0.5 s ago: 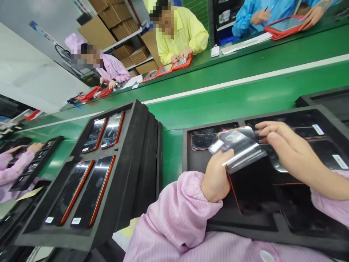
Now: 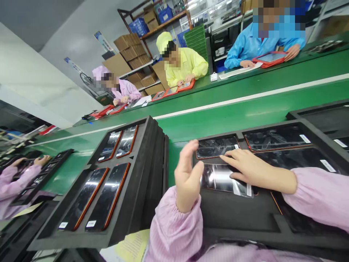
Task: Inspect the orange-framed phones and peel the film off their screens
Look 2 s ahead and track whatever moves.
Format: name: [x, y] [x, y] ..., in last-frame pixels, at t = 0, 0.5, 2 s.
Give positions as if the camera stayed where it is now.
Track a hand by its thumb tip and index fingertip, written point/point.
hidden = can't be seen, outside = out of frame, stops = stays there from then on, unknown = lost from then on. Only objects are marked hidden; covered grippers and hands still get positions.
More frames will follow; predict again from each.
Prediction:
orange-framed phone: [226, 180] [228, 180] [233, 168]
left hand: [195, 160]/[194, 144] [208, 192]/[210, 176] [207, 172]/[208, 158]
right hand: [232, 171]/[219, 158] [223, 168]/[222, 168] outside/[335, 131]

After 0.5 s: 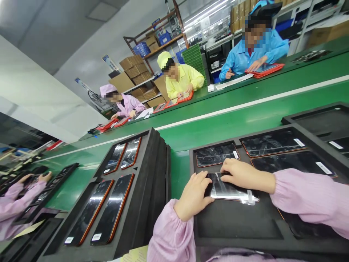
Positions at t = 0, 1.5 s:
orange-framed phone: [229, 188] [232, 174]
left hand: [210, 201]/[212, 184] [209, 181]/[209, 166]
right hand: [224, 175]/[223, 175] outside/[330, 134]

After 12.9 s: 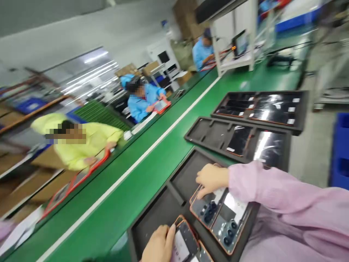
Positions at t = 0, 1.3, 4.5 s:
orange-framed phone: [183, 244] [191, 179] hidden
stack of orange-framed phones: hidden [212, 200] [209, 192]
left hand: [167, 229]/[170, 243] [184, 177]/[178, 183] [206, 203]/[197, 183]
right hand: [196, 200]/[201, 184] [215, 191]/[219, 191] [219, 215]/[204, 182]

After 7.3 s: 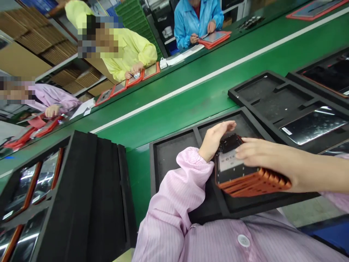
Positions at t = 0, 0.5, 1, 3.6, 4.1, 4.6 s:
stack of orange-framed phones: [248, 169] [257, 170] [262, 198] [268, 209] [268, 205] [268, 201]
left hand: [228, 121]/[236, 126] [261, 216]/[227, 140] [235, 198]/[236, 181] unknown
right hand: [252, 183]/[237, 175] [260, 194]/[255, 144] [270, 240]/[265, 182] [272, 254]/[270, 191] unknown

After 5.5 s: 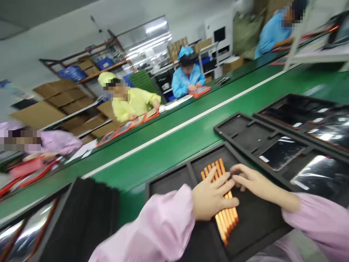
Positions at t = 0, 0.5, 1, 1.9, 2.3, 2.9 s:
stack of orange-framed phones: [221, 200] [218, 201] [216, 202] [220, 209] stops

